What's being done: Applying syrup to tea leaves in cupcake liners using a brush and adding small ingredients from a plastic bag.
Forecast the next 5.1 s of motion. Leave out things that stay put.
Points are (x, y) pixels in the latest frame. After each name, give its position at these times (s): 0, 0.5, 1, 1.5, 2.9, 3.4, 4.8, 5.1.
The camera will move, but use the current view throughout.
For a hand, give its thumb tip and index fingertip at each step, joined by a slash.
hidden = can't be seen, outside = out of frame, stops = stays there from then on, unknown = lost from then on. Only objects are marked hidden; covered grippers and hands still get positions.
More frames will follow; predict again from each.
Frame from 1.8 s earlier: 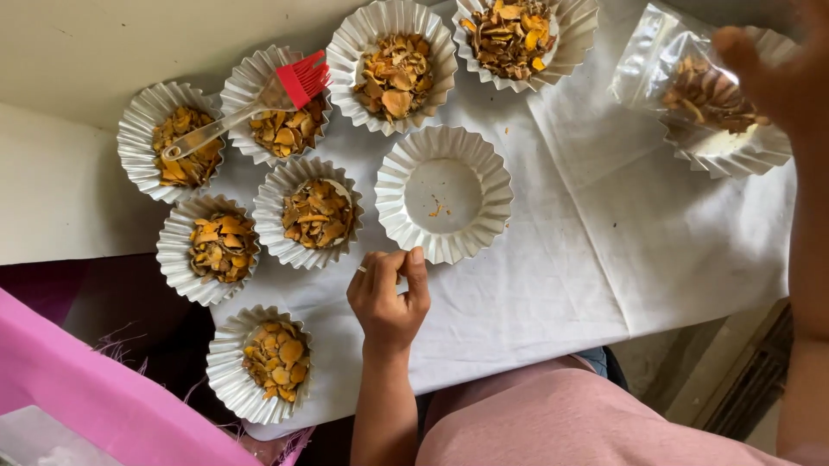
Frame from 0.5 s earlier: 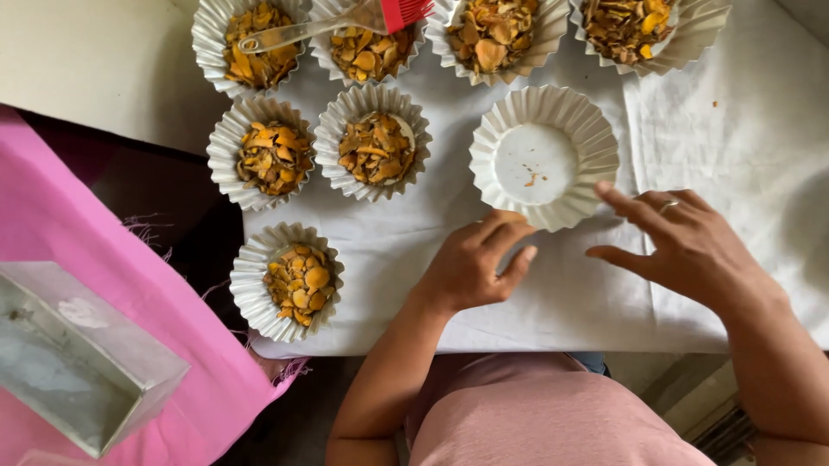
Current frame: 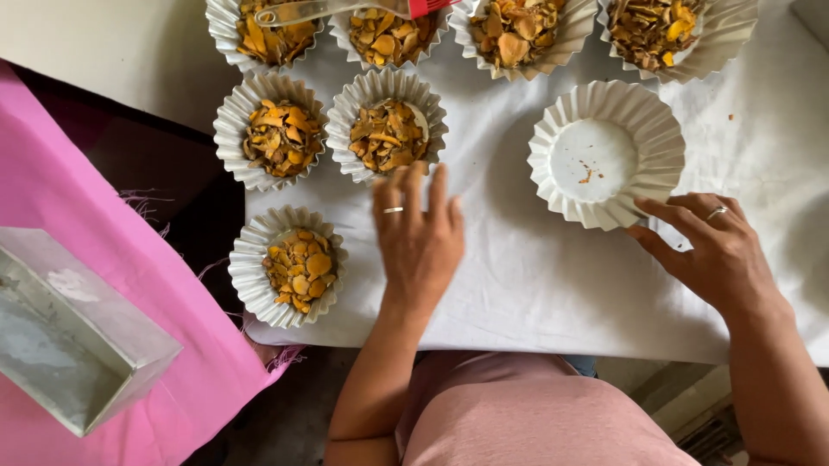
large fluted metal tin: (605, 155) (583, 164) stops
small fluted tin of orange slices: (386, 127) (412, 135) (449, 147) (442, 163) stops
red silicone brush with clear handle: (352, 6) (352, 6) (352, 6) outside (431, 161) (267, 202) (368, 215) (362, 217)
left hand: (460, 195)/(444, 166) (441, 192)/(449, 171) (488, 213)/(489, 186) (345, 36)/outside (447, 212)/(464, 155) (344, 171)/(334, 155) (401, 157)/(376, 152) (393, 154)/(372, 149)

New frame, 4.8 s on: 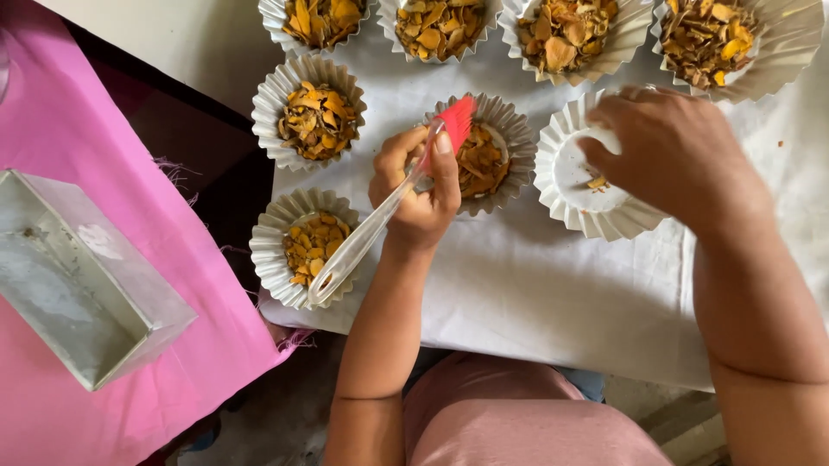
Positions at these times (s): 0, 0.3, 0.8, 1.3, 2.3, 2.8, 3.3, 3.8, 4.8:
red silicone brush with clear handle: (395, 197) (385, 199) (411, 214) (386, 210) (416, 232) (390, 206) (394, 213) (425, 188) (395, 194)
left hand: (439, 138)/(414, 130) (431, 134)/(411, 126) (458, 163)/(449, 160) (435, 149)/(410, 142) (464, 166)/(453, 157) (443, 147)/(425, 138) (447, 151)/(434, 144) (456, 148)/(443, 146) (437, 134)/(419, 126)
right hand: (578, 139)/(585, 119) (470, 177)/(490, 164) (524, 150)/(522, 153) (538, 133)/(547, 129) (509, 127)/(501, 117) (525, 141)/(543, 129) (493, 147)/(504, 149) (505, 119)/(504, 120) (473, 174)/(482, 157)

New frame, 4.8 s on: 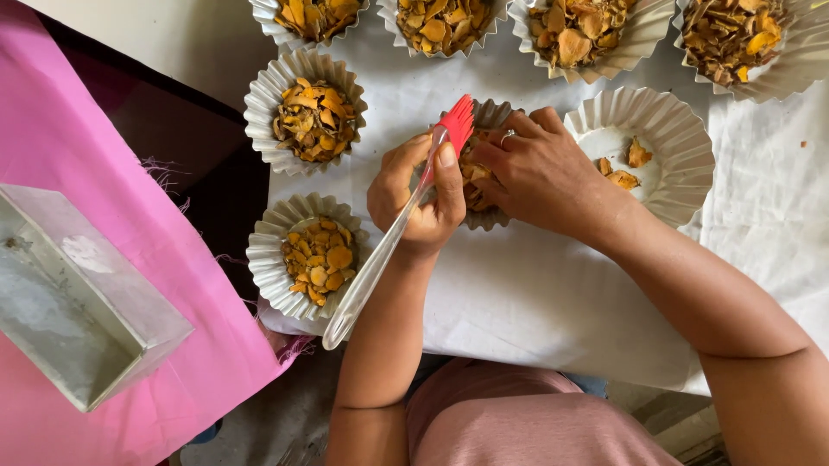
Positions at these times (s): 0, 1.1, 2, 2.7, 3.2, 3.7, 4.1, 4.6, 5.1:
red silicone brush with clear handle: (403, 217) (405, 234) (408, 224) (405, 244) (432, 206) (394, 216) (395, 218) (430, 239) (411, 225)
dried orange slice: hidden hidden hidden hidden hidden hidden hidden (508, 122) (522, 136)
left hand: (446, 149)/(427, 141) (460, 174)/(447, 167) (458, 151)/(444, 146) (456, 181)/(442, 173) (478, 164)/(466, 156) (445, 154)/(428, 145) (444, 147)/(432, 142) (485, 188)/(480, 181) (463, 175)/(454, 174)
right hand: (480, 181)/(489, 164) (522, 128)/(521, 115) (493, 195)/(506, 178) (528, 168)/(521, 160) (522, 141)/(522, 130) (531, 161)/(532, 132) (485, 179)/(496, 165) (521, 140)/(525, 131) (540, 150)/(545, 139)

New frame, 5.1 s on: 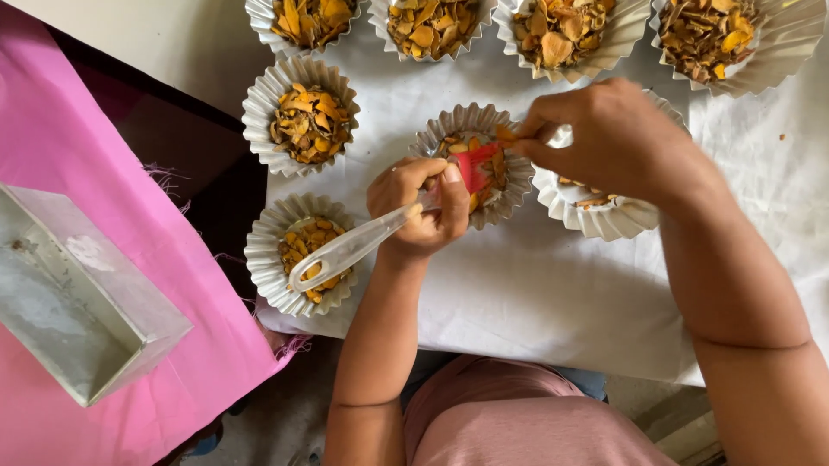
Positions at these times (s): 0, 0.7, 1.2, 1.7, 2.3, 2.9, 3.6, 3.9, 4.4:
red silicone brush with clear handle: (399, 217) (372, 225) (373, 235) (417, 245) (387, 221) (384, 224) (408, 229) (390, 234) (378, 241)
left hand: (447, 169)/(439, 168) (419, 160)/(398, 153) (421, 167)/(405, 160) (458, 177)/(450, 172) (425, 151)/(410, 146) (429, 154)/(412, 147) (450, 177)/(443, 176) (442, 169)/(431, 167) (415, 173)/(399, 168)
right hand: (523, 147)/(529, 137) (485, 166)/(497, 158) (502, 174)/(507, 174) (504, 142)/(508, 135) (493, 167)/(510, 150) (480, 173)/(480, 164) (495, 141)/(484, 127) (608, 135)/(628, 138) (484, 155)/(492, 159)

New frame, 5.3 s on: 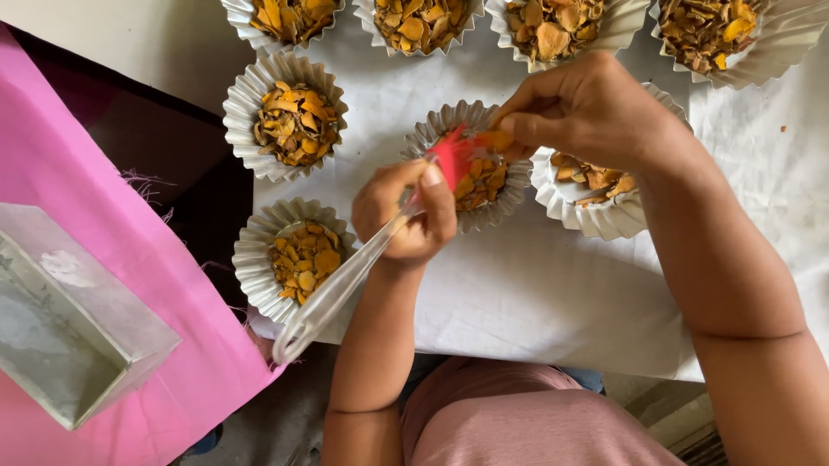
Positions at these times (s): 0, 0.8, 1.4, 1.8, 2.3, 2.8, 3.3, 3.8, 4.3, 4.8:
red silicone brush with clear handle: (377, 242) (375, 237) (374, 241) (393, 238) (377, 251) (375, 241) (377, 243) (393, 247) (379, 238) (373, 219)
dried orange slice: hidden hidden (481, 174) (506, 152) (541, 143) hidden hidden hidden hidden hidden
left hand: (430, 171)/(422, 167) (419, 161)/(406, 159) (420, 167)/(405, 165) (440, 175)/(430, 173) (417, 173)/(401, 172) (410, 169)/(387, 168) (419, 167)/(401, 162) (447, 174)/(432, 171) (437, 167)/(432, 166) (423, 151)/(413, 151)
right hand: (502, 129)/(495, 124) (487, 168)/(490, 160) (491, 175)/(493, 165) (507, 143)/(506, 136) (557, 144)/(568, 132) (503, 151)/(492, 139) (474, 172)/(476, 166) (488, 131)/(472, 121) (505, 119)/(482, 107) (593, 133)/(561, 125)

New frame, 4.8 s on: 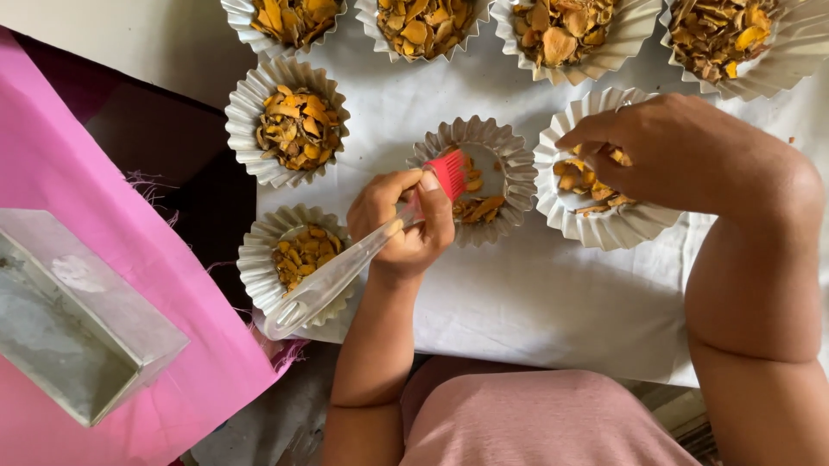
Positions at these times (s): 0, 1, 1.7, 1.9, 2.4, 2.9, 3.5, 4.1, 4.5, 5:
red silicone brush with clear handle: (370, 242) (352, 255) (368, 275) (396, 260) (389, 246) (368, 259) (367, 251) (361, 258) (360, 253) (367, 277)
dried orange slice: hidden hidden (484, 149) (493, 144) (516, 132) hidden hidden hidden hidden hidden
left hand: (420, 175)/(410, 175) (402, 182)/(386, 177) (425, 206)/(416, 202) (446, 201)/(436, 200) (445, 188)/(437, 188) (423, 186)/(411, 183) (419, 180)/(412, 176) (416, 182)/(406, 179) (415, 180)/(405, 177) (401, 224)/(382, 216)
right hand: (592, 151)/(561, 141) (476, 186)/(471, 179) (497, 157)/(483, 155) (492, 165)/(477, 156) (528, 136)/(521, 130) (488, 207)/(490, 193) (482, 182)/(494, 185) (487, 175)/(498, 172) (485, 173)/(494, 171) (485, 159)/(479, 156)

